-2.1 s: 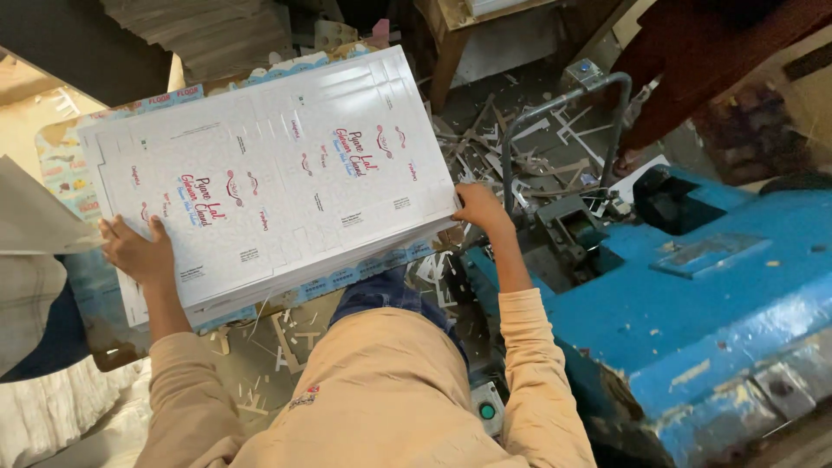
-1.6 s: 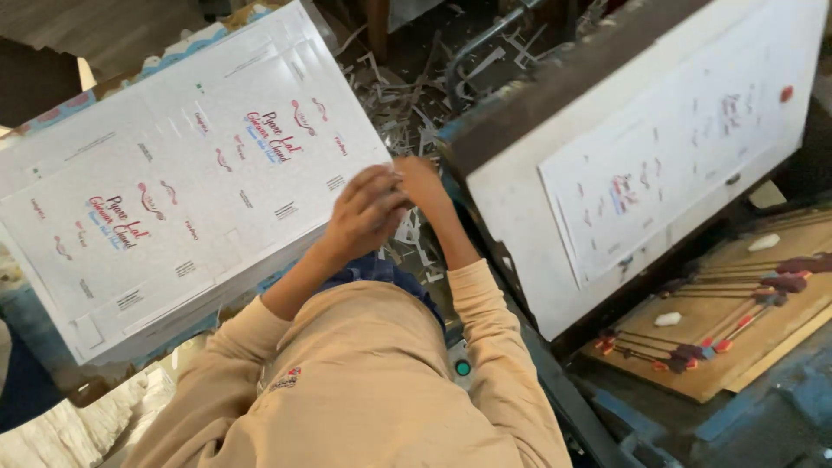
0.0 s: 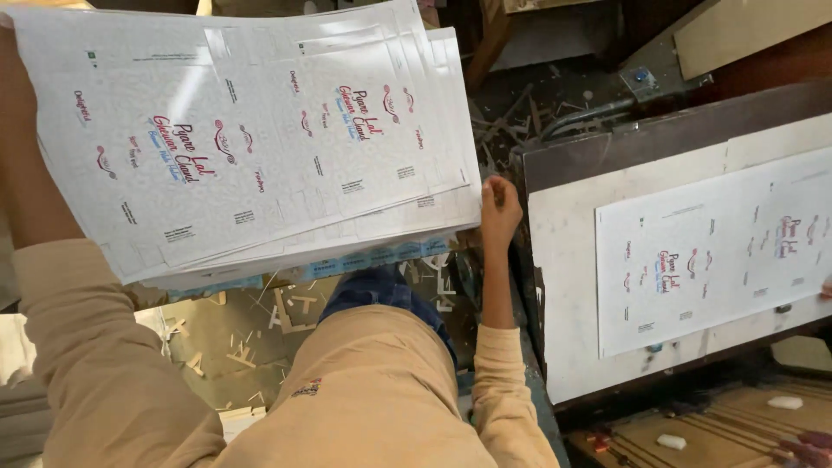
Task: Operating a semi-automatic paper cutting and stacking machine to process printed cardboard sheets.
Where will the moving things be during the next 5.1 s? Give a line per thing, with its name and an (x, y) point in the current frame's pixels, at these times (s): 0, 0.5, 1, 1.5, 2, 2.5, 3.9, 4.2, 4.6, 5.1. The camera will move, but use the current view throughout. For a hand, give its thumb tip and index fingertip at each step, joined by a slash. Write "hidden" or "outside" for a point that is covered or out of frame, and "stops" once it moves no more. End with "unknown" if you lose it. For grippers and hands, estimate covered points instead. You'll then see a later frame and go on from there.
white printed cardboard sheet: hidden (232, 119) (244, 129) (285, 150) (287, 150) (309, 158) hidden hidden hidden hidden
white printed cardboard sheet: (728, 250) (728, 250) (728, 250) (728, 250) (728, 250) (728, 250) (323, 171) (298, 174) (297, 169) (302, 179)
right hand: (489, 184)/(494, 179) (435, 139)/(460, 129) (455, 136)/(467, 138) (472, 167)/(482, 160) (471, 175)/(481, 171) (452, 173)/(474, 164) (487, 246)/(487, 247) (442, 248)/(444, 251) (440, 243)/(443, 253) (444, 248)/(448, 260)

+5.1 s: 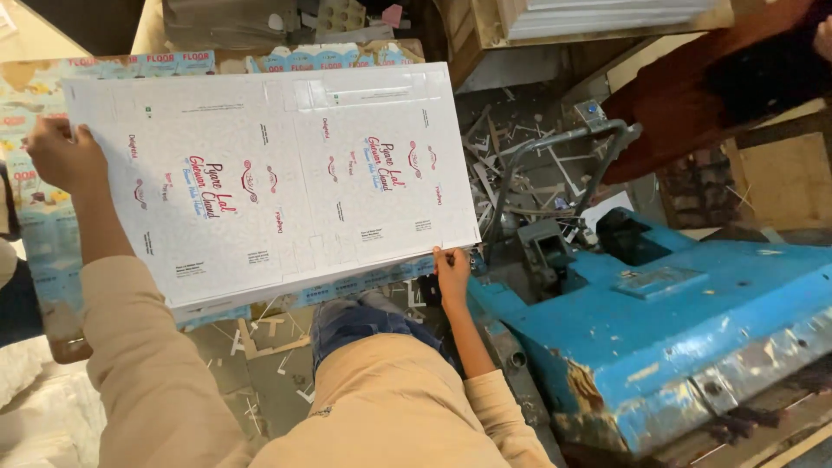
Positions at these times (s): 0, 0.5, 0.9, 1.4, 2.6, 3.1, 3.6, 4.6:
white printed cardboard sheet: (293, 182) (291, 164) (308, 166) (308, 166) hidden hidden hidden hidden
white printed cardboard sheet: hidden hidden hidden (742, 284) (374, 185) (291, 169) (270, 160) (313, 198)
left hand: (82, 137)/(70, 131) (102, 188)/(79, 175) (379, 215)/(379, 199) (632, 273)/(637, 241) unknown
right hand: (436, 248)/(439, 259) (457, 241)/(484, 214) (476, 236)/(487, 225) (488, 287)/(496, 272) (516, 266)/(508, 258) (460, 230)/(467, 224) (445, 224)/(460, 214) (456, 243)/(484, 228)

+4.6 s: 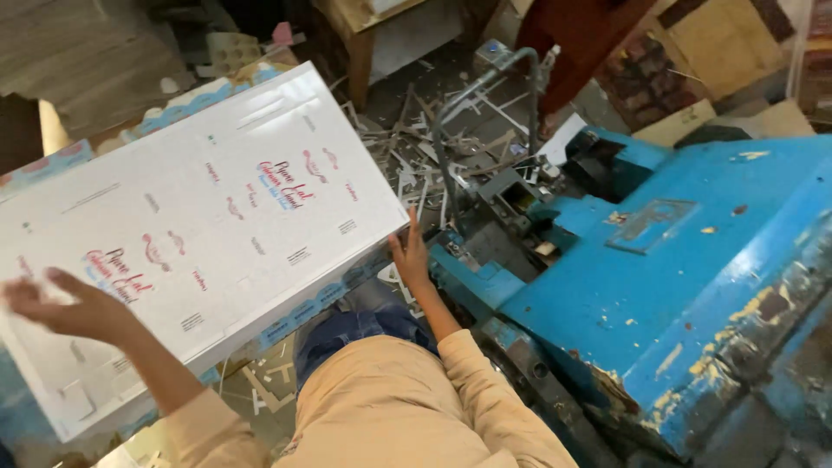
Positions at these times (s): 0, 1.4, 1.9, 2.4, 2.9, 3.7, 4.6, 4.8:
white printed cardboard sheet: hidden (428, 191) (217, 257) (190, 252) (204, 242) stops
left hand: (65, 271)/(47, 278) (267, 138)/(254, 148) unknown
right hand: (395, 235)/(419, 209) (509, 244)/(483, 241) (405, 232)/(405, 226) (392, 234)/(400, 227) (402, 236)/(419, 229) (476, 319)/(491, 318) (496, 340)/(498, 343) (488, 348)/(484, 354)

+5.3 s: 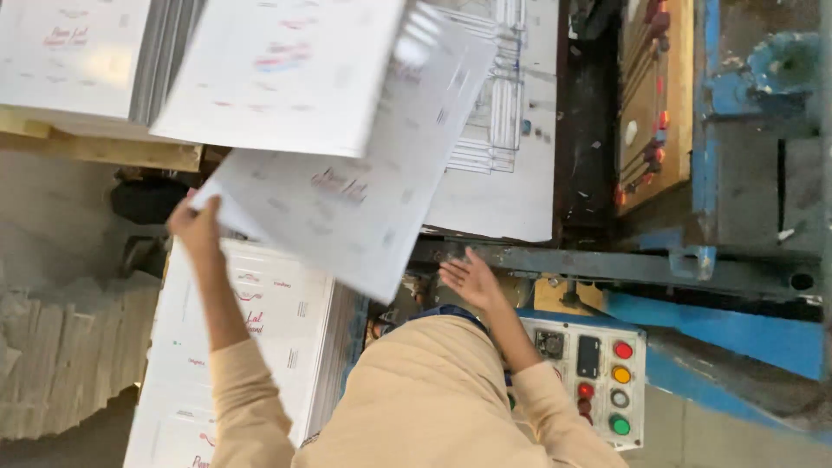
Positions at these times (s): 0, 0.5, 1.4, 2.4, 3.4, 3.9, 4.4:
white printed cardboard sheet: (370, 137) (132, 381) (97, 391) (142, 397) (190, 329) (190, 329) hidden
white printed cardboard sheet: hidden (461, 34) (461, 34) hidden (530, 13) (376, 130) (219, 371)
right hand: (467, 250)/(451, 259) (337, 252)/(337, 245) (286, 254)/(284, 246) (301, 259)/(300, 248) (422, 274)/(426, 252) (481, 215)/(464, 229) (342, 254)/(343, 244)

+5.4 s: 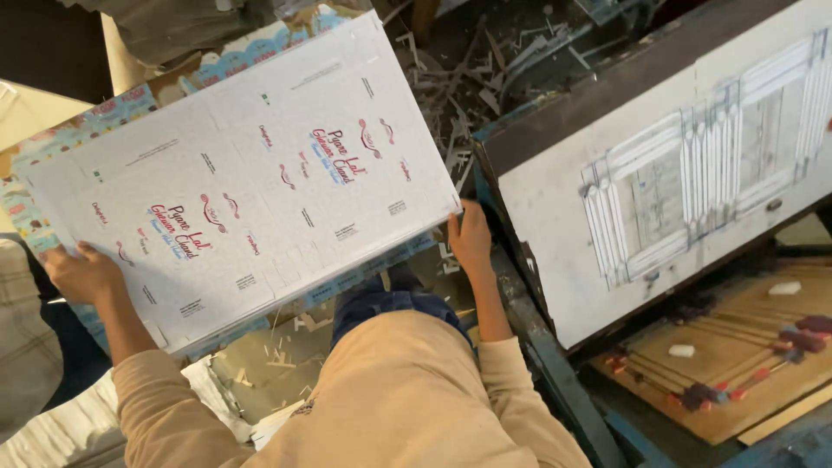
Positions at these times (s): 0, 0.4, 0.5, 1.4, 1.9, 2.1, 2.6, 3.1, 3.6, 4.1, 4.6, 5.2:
white printed cardboard sheet: (254, 192) (262, 186) (261, 185) (419, 279) stops
left hand: (84, 243)/(63, 246) (81, 235)/(77, 251) (84, 231)/(78, 247) (411, 213)/(411, 199) (461, 218)/(462, 211) (450, 218)/(448, 212) (455, 248)/(452, 245) (445, 255)/(441, 253) (465, 254)/(461, 251) (452, 237)/(446, 232) (467, 243)/(459, 237) (463, 244)/(457, 235)
right hand: (451, 215)/(462, 202) (448, 215)/(462, 200) (448, 214)/(462, 201) (472, 317)/(487, 311) (514, 327)/(517, 325) (524, 317)/(524, 313) (527, 321)/(529, 321) (527, 321)/(527, 319) (551, 337)/(555, 335) (537, 330)/(543, 329) (535, 329)/(545, 327) (527, 324)/(532, 324)

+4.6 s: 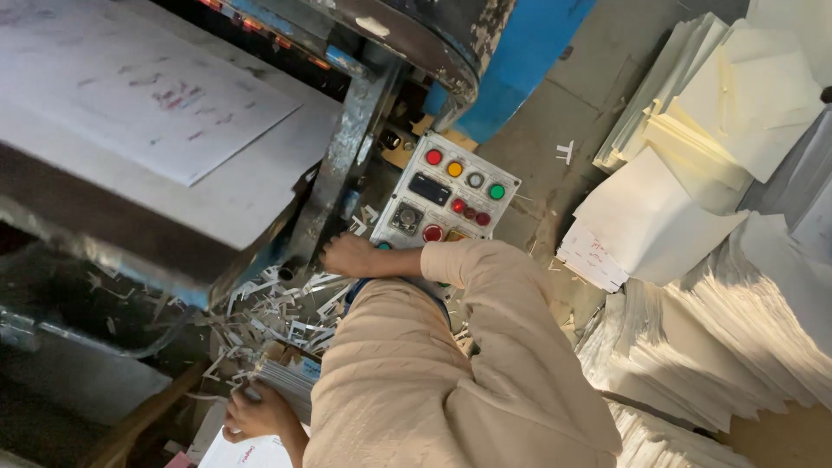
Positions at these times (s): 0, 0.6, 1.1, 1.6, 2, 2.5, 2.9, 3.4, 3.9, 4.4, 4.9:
white printed cardboard sheet: (117, 78) hidden hidden (171, 120) (140, 329) outside outside outside outside stops
left hand: (251, 381)/(249, 387) (244, 393)/(238, 400) (285, 397)/(281, 354) (227, 224)/(220, 236) outside outside outside outside outside outside outside
right hand: (331, 272)/(330, 258) (327, 284)/(330, 274) (350, 296)/(354, 283) (350, 285)/(358, 275) (308, 256)/(318, 280) (282, 399)/(280, 393) (272, 432)/(277, 428) (272, 426)/(281, 418) outside/(281, 450) (328, 395)/(322, 376) (295, 393)/(299, 374)

